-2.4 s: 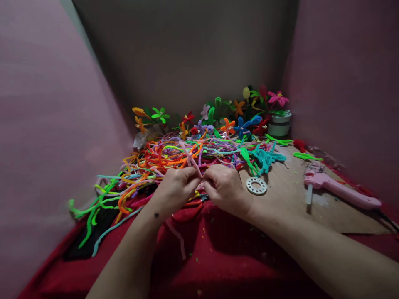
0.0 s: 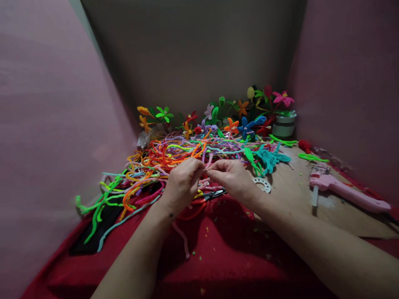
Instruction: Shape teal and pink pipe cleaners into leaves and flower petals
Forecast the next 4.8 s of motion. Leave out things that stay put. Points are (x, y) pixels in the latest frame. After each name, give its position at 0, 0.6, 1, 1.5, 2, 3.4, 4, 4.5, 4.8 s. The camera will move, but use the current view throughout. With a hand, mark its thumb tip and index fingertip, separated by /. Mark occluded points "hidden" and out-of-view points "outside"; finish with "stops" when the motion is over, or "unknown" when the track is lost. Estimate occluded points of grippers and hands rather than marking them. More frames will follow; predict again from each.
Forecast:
pink pipe cleaner petal: (208, 167) (205, 174) (203, 171) (203, 169) (203, 173) (211, 176) (213, 176) (217, 173) (219, 173)
left hand: (204, 170)/(205, 173) (204, 173)/(203, 177) (202, 168)/(199, 173) (198, 164)/(194, 168) (201, 168)/(198, 172) (212, 171)/(210, 178) (219, 173)/(212, 184) (219, 178)/(216, 183) (226, 190)/(229, 192)
right hand: (204, 171)/(209, 178) (207, 174)/(206, 177) (204, 171)/(205, 177) (211, 174)/(210, 178) (206, 167)/(209, 179) (208, 162)/(209, 166) (209, 162)/(211, 168) (216, 157)/(217, 159) (218, 157)/(219, 159)

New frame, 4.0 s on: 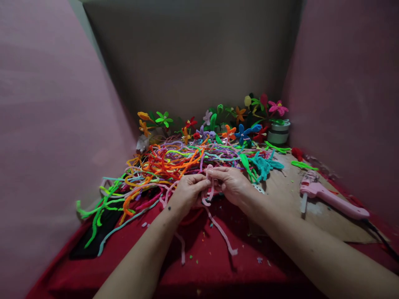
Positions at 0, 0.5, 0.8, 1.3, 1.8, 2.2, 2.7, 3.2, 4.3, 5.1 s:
left hand: (216, 182)/(210, 192) (216, 186)/(213, 191) (222, 198)/(225, 199) (210, 190)/(215, 184) (211, 183)/(214, 182) (208, 186)/(214, 185) (208, 188)/(211, 189) (208, 187)/(208, 188) (207, 186)/(208, 186) (211, 180)/(206, 183)
right hand: (207, 171)/(209, 176) (214, 165)/(214, 168) (216, 165)/(217, 167) (216, 165)/(218, 169) (212, 169)/(215, 174) (210, 171)/(213, 179) (209, 173)/(208, 183) (207, 176)/(208, 183) (205, 176)/(208, 183) (209, 171)/(209, 177)

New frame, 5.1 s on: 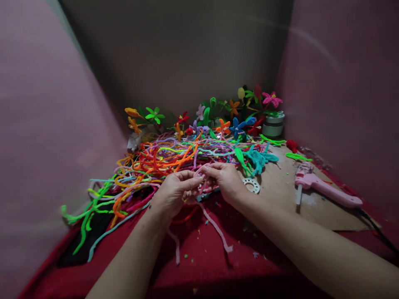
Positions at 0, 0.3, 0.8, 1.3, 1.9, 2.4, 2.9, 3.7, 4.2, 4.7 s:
left hand: (203, 177)/(199, 180) (205, 178)/(199, 183) (202, 182)/(202, 185) (205, 181)/(201, 184) (205, 186)/(200, 178) (205, 186)/(201, 182) (203, 188)/(204, 184) (203, 178)/(201, 187) (205, 180)/(202, 183) (205, 183)/(203, 185)
right hand: (201, 168)/(201, 173) (200, 172)/(200, 179) (200, 175)/(202, 182) (198, 174)/(198, 177) (201, 172)/(201, 174) (199, 171)/(201, 175) (199, 170)/(201, 175) (200, 170)/(202, 174) (203, 180)/(204, 179) (206, 183)/(205, 182)

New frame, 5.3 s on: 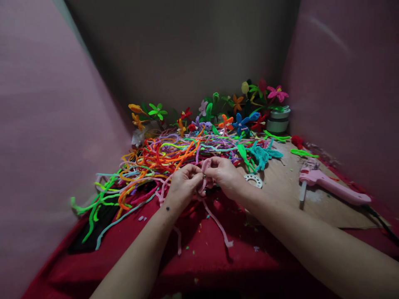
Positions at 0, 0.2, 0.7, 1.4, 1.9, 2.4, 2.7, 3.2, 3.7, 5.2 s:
pink pipe cleaner petal: (205, 170) (203, 167) (201, 167) (201, 166) (203, 165) (204, 165) (201, 162) (203, 164) (206, 167) (205, 170)
left hand: (206, 175)/(204, 176) (203, 172)/(200, 175) (200, 171)/(197, 172) (198, 173)/(198, 174) (199, 173)/(198, 174) (201, 174)/(202, 175) (197, 171)/(198, 170) (200, 171)/(201, 171) (205, 169)/(203, 172) (207, 176)/(201, 180)
right hand: (203, 174)/(203, 171) (202, 179)/(204, 177) (205, 159)/(209, 162) (206, 161)/(209, 165) (202, 170)/(201, 173) (203, 170)/(203, 174) (202, 167)/(198, 169) (199, 168)/(199, 169) (200, 165)/(204, 170) (203, 163)/(205, 170)

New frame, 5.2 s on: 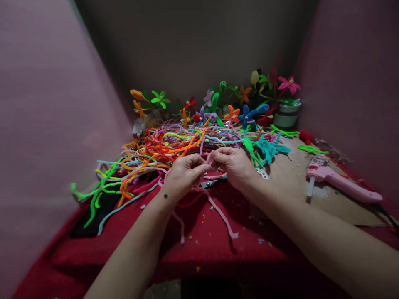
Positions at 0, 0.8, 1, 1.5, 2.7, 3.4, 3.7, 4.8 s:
pink pipe cleaner petal: (210, 160) (206, 161) (207, 161) (205, 159) (207, 161) (203, 173) (202, 175) (198, 166)
left hand: (212, 166)/(205, 171) (209, 167)/(203, 172) (210, 168)/(203, 173) (209, 165)/(203, 172) (206, 164)/(204, 161) (203, 159)/(202, 163) (205, 160)/(200, 165) (201, 156)/(199, 161)
right hand: (209, 152)/(211, 160) (208, 153)/(206, 153) (208, 154)/(208, 157) (207, 152)/(205, 155) (209, 151)/(210, 156) (200, 166)/(200, 171) (200, 171)/(200, 173) (198, 171)/(203, 174)

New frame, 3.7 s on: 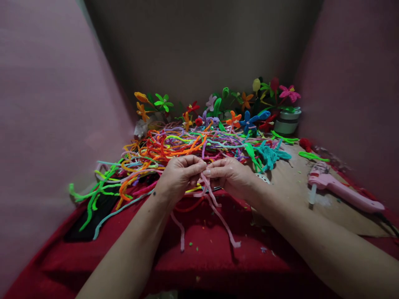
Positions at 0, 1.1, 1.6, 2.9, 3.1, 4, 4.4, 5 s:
pink pipe cleaner petal: (205, 179) (201, 170) (202, 165) (201, 168) (202, 167) (210, 176) (210, 175) (215, 161)
right hand: (204, 175)/(204, 177) (201, 174)/(206, 178) (202, 168)/(207, 172) (203, 172)/(207, 173) (203, 173)/(204, 176) (204, 175)/(209, 181) (204, 174)/(210, 181) (209, 161)/(215, 170)

